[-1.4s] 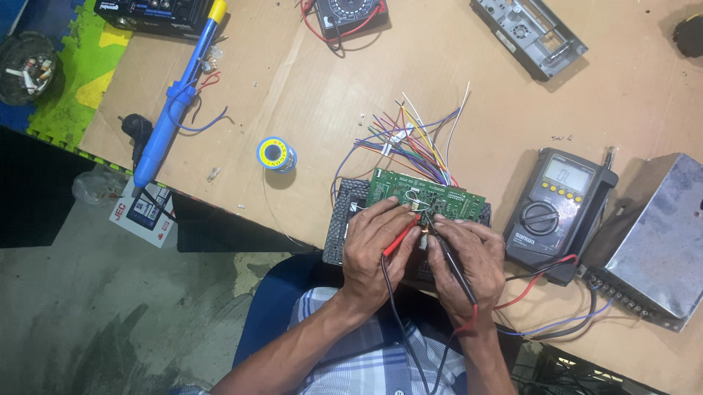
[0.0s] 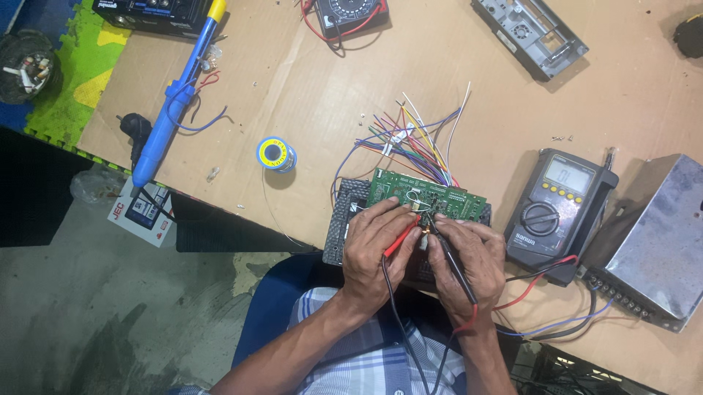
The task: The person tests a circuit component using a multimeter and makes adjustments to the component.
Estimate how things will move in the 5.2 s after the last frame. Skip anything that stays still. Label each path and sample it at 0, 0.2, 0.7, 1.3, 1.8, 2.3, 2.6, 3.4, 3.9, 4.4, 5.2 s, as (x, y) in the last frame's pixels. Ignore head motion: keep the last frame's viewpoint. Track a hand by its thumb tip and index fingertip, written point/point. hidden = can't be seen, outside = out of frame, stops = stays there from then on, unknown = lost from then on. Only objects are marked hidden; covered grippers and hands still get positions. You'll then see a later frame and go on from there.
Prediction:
red multimeter probe: (401, 238) (401, 238) (401, 238) (401, 238) (401, 237) (401, 237) (401, 237) (401, 238) (385, 240) (391, 214) (410, 214)
black multimeter probe: (457, 267) (457, 267) (458, 266) (458, 266) (457, 267) (458, 266) (457, 266) (460, 267) (447, 268) (454, 274) (466, 252)
left hand: (421, 229)/(418, 217) (421, 229)/(418, 216) (421, 229)/(418, 217) (421, 229)/(418, 217) (422, 230)/(417, 217) (421, 229)/(418, 216) (421, 229)/(418, 216) (422, 229)/(419, 216) (407, 233)/(407, 216) (413, 210)/(413, 198) (431, 213)/(430, 198)
right hand: (428, 234)/(434, 225) (429, 232)/(435, 224) (428, 232)/(435, 225) (428, 233)/(436, 226) (428, 233)/(436, 225) (430, 232)/(435, 224) (428, 233)/(436, 224) (428, 233)/(436, 225) (417, 235)/(425, 225) (426, 242)/(432, 229) (443, 223)/(454, 217)

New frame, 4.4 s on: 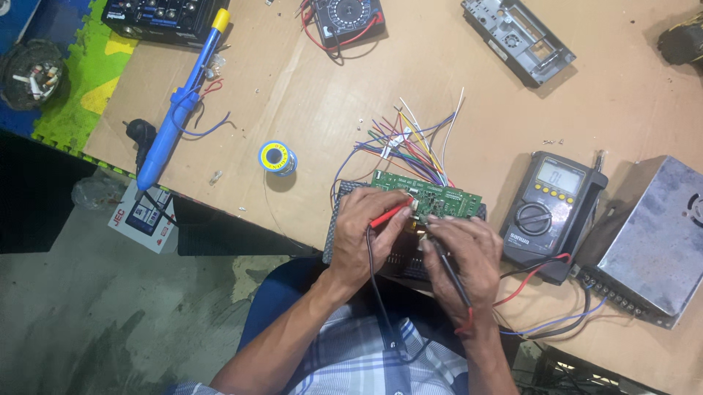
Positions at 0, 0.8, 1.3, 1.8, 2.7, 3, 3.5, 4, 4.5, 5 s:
red multimeter probe: (389, 214) (406, 214) (410, 211) (410, 211) (408, 195) stops
black multimeter probe: (450, 271) (461, 250) (462, 250) (463, 250) (462, 251) (463, 250) (462, 249) (459, 253) (454, 254) (450, 253)
left hand: (409, 210)/(409, 198) (427, 212)/(425, 198) (430, 210)/(427, 199) (429, 209)/(427, 199) (433, 200)/(430, 191) (432, 198)/(433, 190) (432, 198)/(432, 190) (431, 196)/(432, 189) (430, 200)/(428, 198) (430, 200)/(428, 199)
right hand: (423, 240)/(428, 228) (439, 222)/(449, 217) stops

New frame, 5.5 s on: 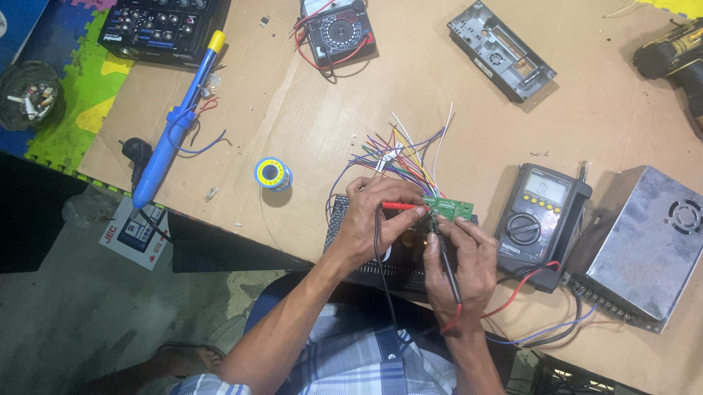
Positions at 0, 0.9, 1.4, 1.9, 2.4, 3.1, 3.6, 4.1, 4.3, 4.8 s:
red multimeter probe: (402, 206) (390, 232) (403, 235) stops
black multimeter probe: (447, 264) (621, 281) (499, 211) (491, 200) (490, 200) (488, 200) (491, 197) (488, 189) stops
left hand: (424, 212)/(422, 211) (412, 225)/(409, 214) (424, 232)/(423, 220) stops
right hand: (436, 235)/(443, 225) (590, 243)/(599, 235) (462, 198)/(459, 199) (455, 195)/(451, 209) (452, 194)/(450, 206) (452, 196)/(450, 207) (454, 194)/(450, 208) (450, 194)/(451, 202) stops

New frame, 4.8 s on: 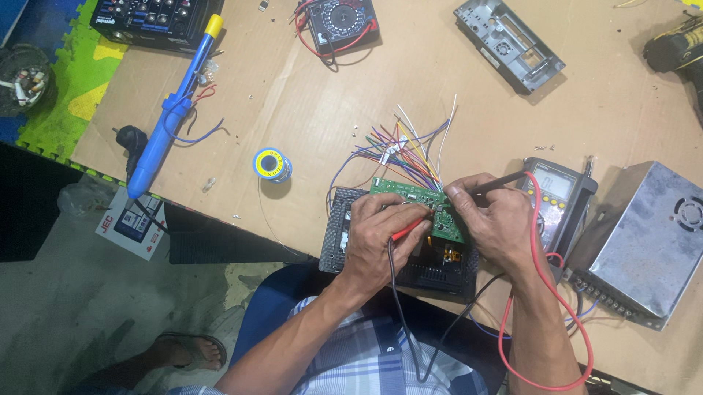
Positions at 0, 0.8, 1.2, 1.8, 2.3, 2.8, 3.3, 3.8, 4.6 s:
black multimeter probe: (493, 184) (504, 200) (510, 257) (487, 262) (469, 258) stops
right hand: (455, 188)/(453, 196) (458, 189)/(455, 191) (466, 235)/(469, 225) (453, 239)/(455, 228) (439, 233)/(440, 227) stops

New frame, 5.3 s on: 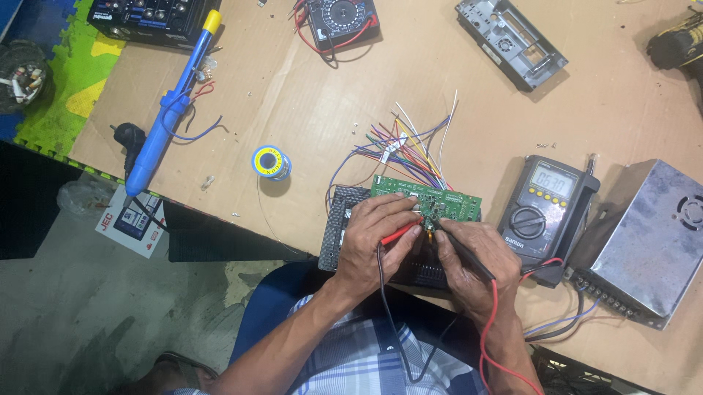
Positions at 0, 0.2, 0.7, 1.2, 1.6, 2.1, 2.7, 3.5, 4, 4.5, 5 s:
black multimeter probe: (468, 255) (493, 267) (519, 316) (594, 333) (506, 290) (500, 287) (494, 281) (477, 280) (475, 276) (470, 272) (471, 272)
right hand: (438, 230)/(439, 225) (463, 238)/(470, 227) (492, 264)/(492, 257) (558, 283)/(556, 281) (486, 257)/(496, 242) (473, 255)/(477, 243) (467, 252)/(470, 240) (452, 250)/(458, 237) (450, 247)/(454, 235) (447, 243)/(452, 231) (447, 242)/(453, 228)

